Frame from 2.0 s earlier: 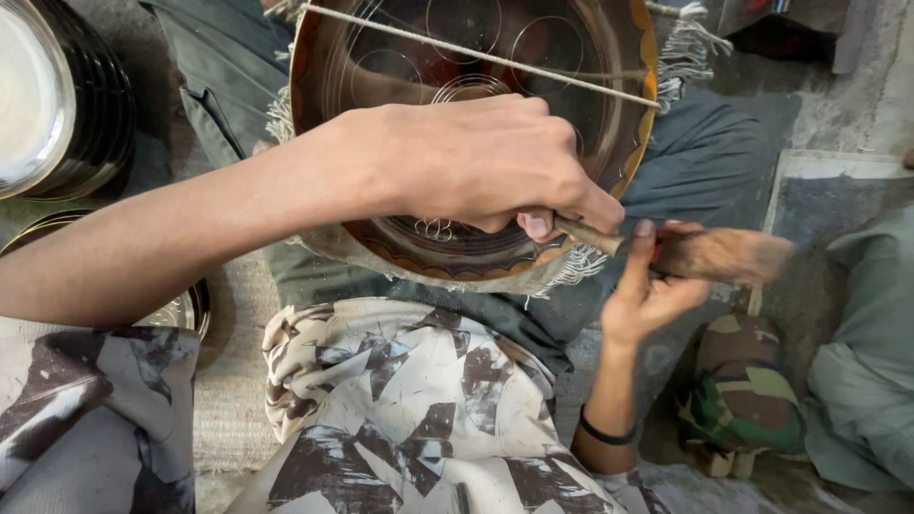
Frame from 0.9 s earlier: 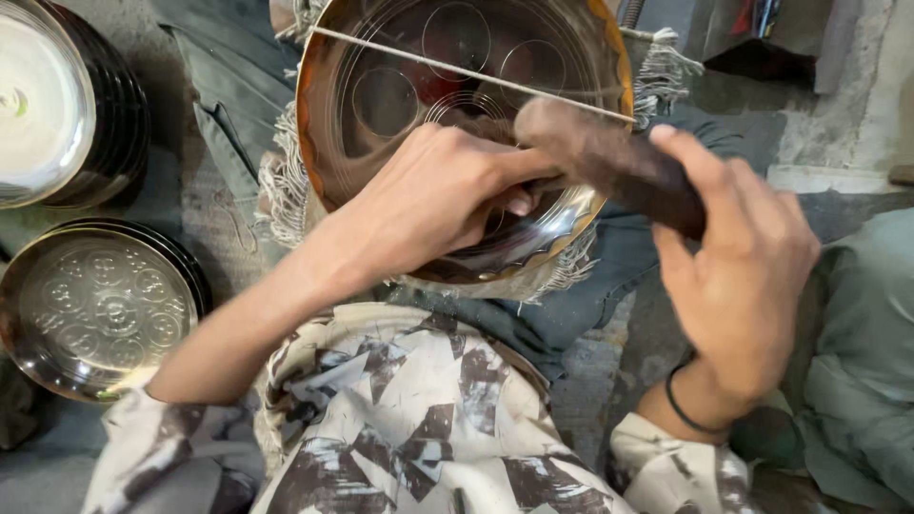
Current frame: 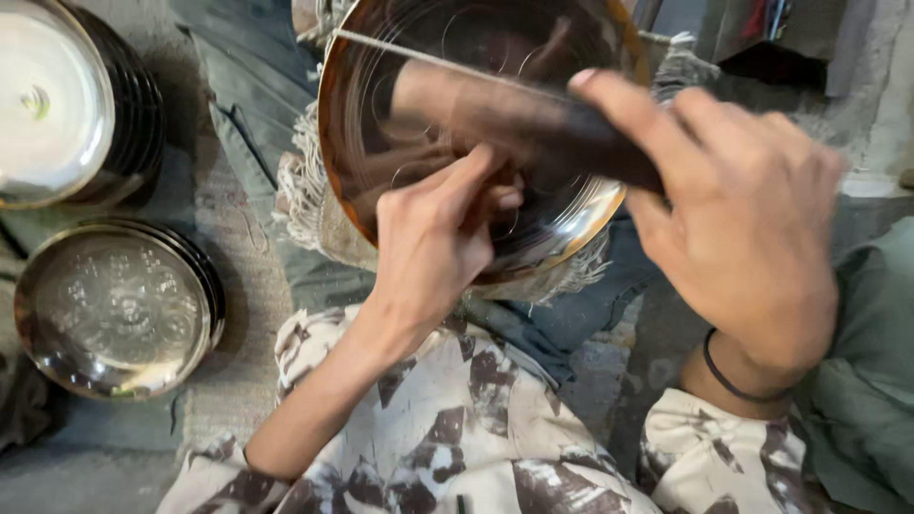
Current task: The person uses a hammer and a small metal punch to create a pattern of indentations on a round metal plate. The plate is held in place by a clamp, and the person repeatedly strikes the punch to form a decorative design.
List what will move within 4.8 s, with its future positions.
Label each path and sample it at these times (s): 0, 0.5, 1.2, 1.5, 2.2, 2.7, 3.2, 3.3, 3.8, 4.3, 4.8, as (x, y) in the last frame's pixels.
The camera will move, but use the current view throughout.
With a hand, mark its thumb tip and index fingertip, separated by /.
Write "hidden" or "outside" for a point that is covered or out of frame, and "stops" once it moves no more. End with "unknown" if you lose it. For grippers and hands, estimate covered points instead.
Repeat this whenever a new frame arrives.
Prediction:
small metal punch: (493, 165) (456, 171) (446, 175) (442, 179) (439, 173) (476, 182) (513, 191) (515, 194) (527, 211) (515, 235) (507, 222)
wooden mallet stick: (528, 126) (703, 120) (579, 90) (622, 74) (553, 62) (512, 141) (762, 171) (616, 198) (700, 252) (606, 240) (587, 251)
left hand: (487, 199)/(506, 163) (481, 197)/(474, 162) (470, 195)/(447, 156) (470, 198)/(449, 173) (457, 194)/(440, 153) (458, 196)/(448, 183) (470, 228)/(497, 185) (483, 214)/(505, 180) (479, 215)/(544, 188) (480, 224)/(517, 218) (469, 215)/(509, 206)
right hand: (638, 199)/(611, 98) (608, 191)/(660, 161) (622, 161)/(669, 66) (620, 146)/(566, 46) (684, 120)/(692, 43) (616, 185)/(538, 83) (660, 233)/(651, 154) (651, 250)/(655, 174) (641, 240)/(730, 210) (593, 245)/(623, 227) (591, 262)/(622, 232)

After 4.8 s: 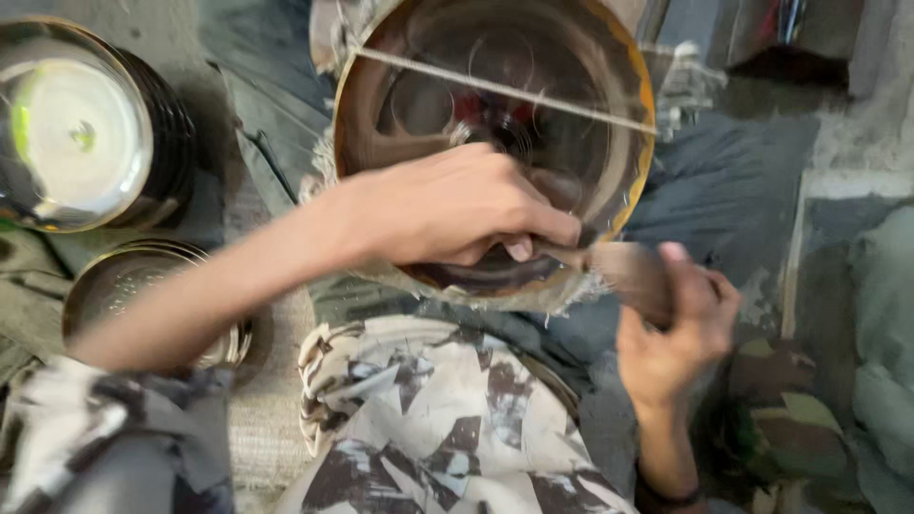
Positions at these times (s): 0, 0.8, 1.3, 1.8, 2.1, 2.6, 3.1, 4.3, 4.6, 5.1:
small metal punch: (560, 254) (470, 194) (494, 196) (518, 198) (532, 199) (556, 230) (560, 267) (491, 187) (481, 181) (523, 181)
wooden mallet stick: (633, 277) (733, 98) (441, 153) (539, 167) (620, 158) (616, 229) (770, 311) (541, 126) (469, 98) (486, 168)
left hand: (521, 247)/(562, 239) (483, 214)/(467, 177) (485, 221)/(481, 207) (490, 223)/(504, 198) (486, 229)/(524, 194) (479, 248)/(556, 214) (524, 260)/(572, 253) (468, 222)/(488, 178) (473, 210)/(474, 183) (470, 216)/(459, 202)
right hand: (637, 287)/(671, 259) (717, 160)/(777, 130) (602, 176)/(552, 95) (665, 212)/(616, 122) (653, 216)/(666, 138) (639, 272)/(689, 236) (649, 297)/(742, 279) (642, 208)/(613, 148) (595, 173)/(559, 90) (642, 192)/(571, 139)

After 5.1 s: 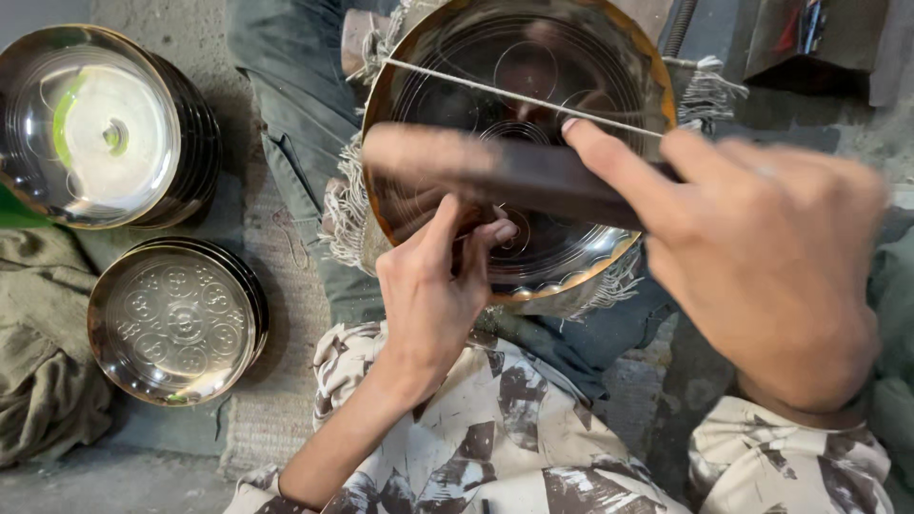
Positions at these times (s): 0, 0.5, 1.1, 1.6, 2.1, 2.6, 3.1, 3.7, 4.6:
small metal punch: (544, 185) (589, 185) (603, 255) (601, 260) (596, 237) (604, 212) (572, 178) (544, 168) (514, 187)
wooden mallet stick: (507, 171) (842, 267) (747, 281) (825, 307) (655, 239) (699, 189) (650, 120) (730, 86) (834, 93)
left hand: (489, 220)/(479, 205) (549, 223)/(597, 188) (546, 244)/(593, 243) (554, 242)/(587, 237) (563, 235)/(641, 220) (533, 225)/(607, 195) (504, 229)/(565, 172) (506, 210)/(535, 161) (513, 217)/(516, 171)
right hand: (664, 198)/(595, 144) (682, 263)/(738, 254) (646, 296)/(710, 294) (657, 297)/(742, 295) (645, 287)/(693, 261) (703, 251)/(759, 215) (664, 192)/(721, 158) (656, 177)/(641, 86) (695, 182)/(760, 149)

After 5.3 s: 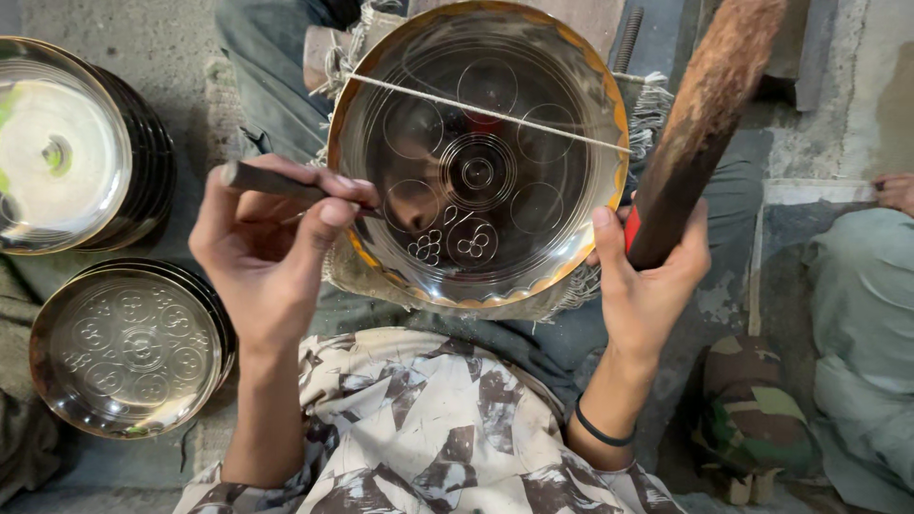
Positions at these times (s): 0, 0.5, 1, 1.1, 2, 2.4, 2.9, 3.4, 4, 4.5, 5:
small metal punch: (286, 186) (448, 206) (491, 186) (496, 185) (478, 184) (470, 183) (455, 118) (473, 91) (526, 204) (526, 206) (519, 212)
wooden mallet stick: (700, 131) (657, 160) (675, 128) (670, 130) (501, 150) (732, 111) (719, 97) (715, 102) (715, 128) (706, 153) (523, 167)
round metal plate with scalloped gold rim: (478, 160) (488, 161) (488, 161) (488, 161) (488, 161) (488, 161) (507, 153) (511, 159) (503, 162) stops
left hand: (338, 201)/(308, 187) (470, 230)/(464, 195) (449, 229)/(486, 181) (447, 234)/(487, 184) (472, 218)/(496, 184) (473, 198)/(480, 180) (464, 135)/(461, 115) (482, 120)/(478, 85) (513, 237)/(536, 191) (507, 236)/(508, 209) (497, 241)/(504, 218)
right hand: (599, 212)/(639, 200) (591, 242)/(635, 220) (614, 217)/(670, 184) (626, 210)/(703, 158) (581, 206)/(557, 132) (648, 199)/(696, 194) (639, 185)/(683, 185) (628, 178)/(675, 160) (632, 210)/(665, 212) (641, 210)/(681, 169) (595, 234)/(578, 161)

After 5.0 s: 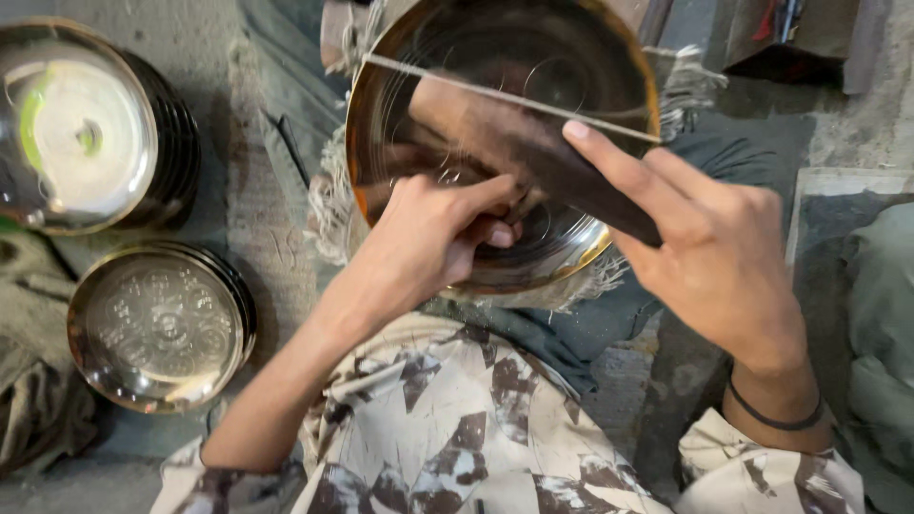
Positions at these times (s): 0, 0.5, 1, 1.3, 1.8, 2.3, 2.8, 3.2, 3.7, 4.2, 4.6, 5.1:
small metal punch: (526, 201) (476, 196) (472, 196) (470, 196) (473, 194) (477, 191) (510, 197) (536, 202) (558, 245) (525, 215) (490, 200) (515, 217)
wooden mallet stick: (531, 154) (502, 98) (489, 182) (505, 131) (462, 88) (455, 82) (522, 161) (643, 132) (618, 221) (686, 208) (600, 144) (509, 169)
left hand: (503, 231)/(510, 207) (475, 226)/(469, 203) (470, 232)/(456, 215) (468, 223)/(463, 212) (469, 223)/(471, 201) (477, 223)/(474, 206) (488, 230)/(495, 203) (502, 242)/(526, 206) (514, 265)/(572, 231) (510, 246)/(542, 207) (478, 235)/(487, 193) (485, 235)/(488, 205)
right hand: (607, 224)/(588, 147) (578, 195)/(545, 67) (632, 213)/(526, 144) (566, 196)/(565, 95) (566, 175)/(516, 90) (572, 192)/(487, 74) (642, 230)/(568, 134) (634, 227)/(674, 167) (620, 286)/(680, 222) (621, 275)/(702, 227) (611, 208)/(679, 143) (619, 205)/(543, 115)

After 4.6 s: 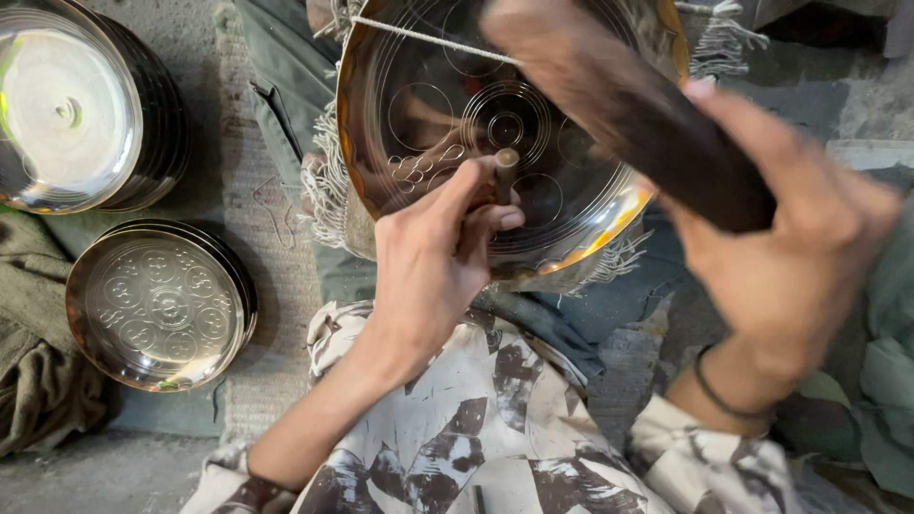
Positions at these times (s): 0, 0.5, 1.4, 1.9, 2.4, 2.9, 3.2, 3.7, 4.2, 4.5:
small metal punch: (504, 173) (531, 191) (576, 223) (578, 249) (567, 230) (535, 181) (509, 174) (466, 163) (488, 165) (505, 183)
wooden mallet stick: (628, 111) (527, 138) (666, 208) (797, 248) (622, 208) (618, 112) (550, 147) (640, 60) (493, 79) (553, 146)
left hand: (489, 211)/(501, 165) (498, 211)/(502, 178) (500, 236)/(565, 214) (527, 243)/(585, 233) (530, 239)/(573, 220) (507, 211)/(515, 186) (483, 203)/(480, 182) (458, 201)/(461, 165) (481, 197)/(475, 185) (493, 202)/(497, 179)
right hand: (636, 183)/(721, 110) (646, 180)/(568, 75) (639, 259)/(710, 213) (663, 269)/(759, 248) (641, 259)/(666, 191) (647, 195)/(659, 143) (624, 216)/(598, 124) (586, 109)/outside (556, 149)/(527, 20) (627, 189)/(606, 95)

